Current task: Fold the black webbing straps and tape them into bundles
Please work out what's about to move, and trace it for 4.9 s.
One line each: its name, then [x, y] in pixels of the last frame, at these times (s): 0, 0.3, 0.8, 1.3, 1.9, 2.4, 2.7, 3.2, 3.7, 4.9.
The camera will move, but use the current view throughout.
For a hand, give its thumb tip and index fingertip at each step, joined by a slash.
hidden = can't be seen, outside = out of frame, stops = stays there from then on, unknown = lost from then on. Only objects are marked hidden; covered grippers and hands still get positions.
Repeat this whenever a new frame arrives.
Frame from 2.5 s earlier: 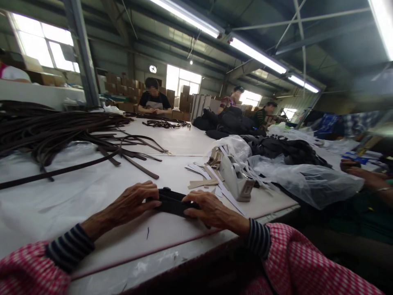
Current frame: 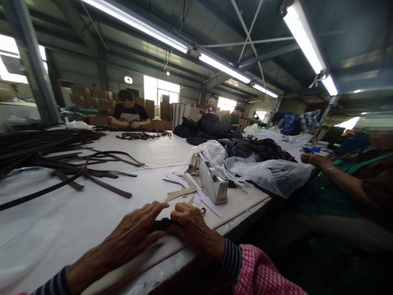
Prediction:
black webbing strap: [163, 225] [170, 222] [179, 225] [180, 186] [176, 189] [177, 186] [180, 187] [184, 190] [185, 190] [179, 195]
white paper strip: hidden hidden hidden hidden [225, 172] [228, 161] [197, 192] [206, 190] [204, 190] [184, 184]
left hand: [160, 229]/[163, 214] [168, 225]/[165, 226] [173, 226]/[168, 235] [186, 176]/[184, 183] [179, 180]/[180, 185] [181, 177]/[182, 182] unknown
right hand: [166, 229]/[173, 225] [169, 228]/[175, 225] [180, 232]/[184, 214] [234, 176]/[233, 175] [228, 169]/[230, 174] [225, 156]/[225, 159] [193, 188]/[198, 188] [195, 184]/[195, 182] [197, 184]/[199, 185] [188, 195]/[186, 197]

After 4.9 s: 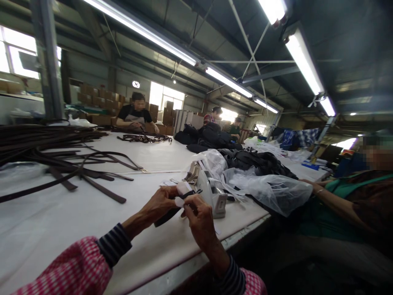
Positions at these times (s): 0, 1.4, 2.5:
black webbing strap: [176, 206] [181, 199] [180, 197]
left hand: [185, 205]/[188, 202] [186, 204]/[190, 191] [180, 203]/[184, 191]
right hand: [185, 206]/[183, 208] [186, 192]/[188, 197] [184, 194]/[185, 196]

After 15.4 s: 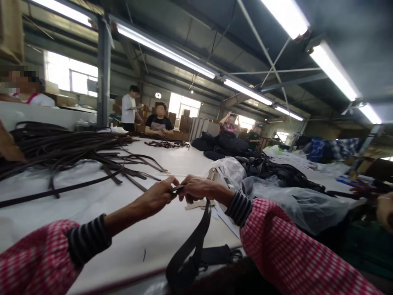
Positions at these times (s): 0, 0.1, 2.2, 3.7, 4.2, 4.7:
black webbing strap: [198, 234] [197, 235] [163, 218] [169, 221] [149, 216] [152, 231]
left hand: [177, 198]/[182, 193] [172, 198]/[177, 198] [117, 209]/[127, 212] unknown
right hand: [178, 196]/[181, 201] [179, 199]/[181, 202] [212, 231]/[203, 221] [220, 234]/[211, 230] [155, 222]/[157, 215] [174, 241]/[172, 244]

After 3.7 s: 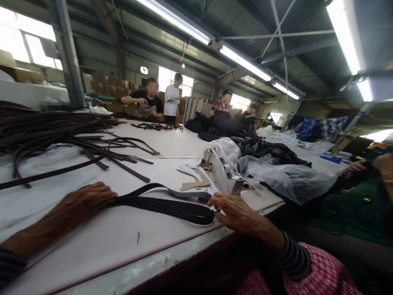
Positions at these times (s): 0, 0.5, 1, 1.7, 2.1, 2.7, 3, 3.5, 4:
black webbing strap: [163, 203] [140, 200] [145, 214] [159, 227] [161, 214] [149, 222] [147, 221] [159, 222] [159, 216]
right hand: [216, 211]/[207, 208] [147, 205]/[150, 198] [169, 221]/[167, 224] [184, 233]/[182, 234] [204, 203]/[201, 206] [177, 222]/[170, 224] [168, 217]/[173, 229] [186, 206]/[191, 216] [188, 205]/[191, 203]

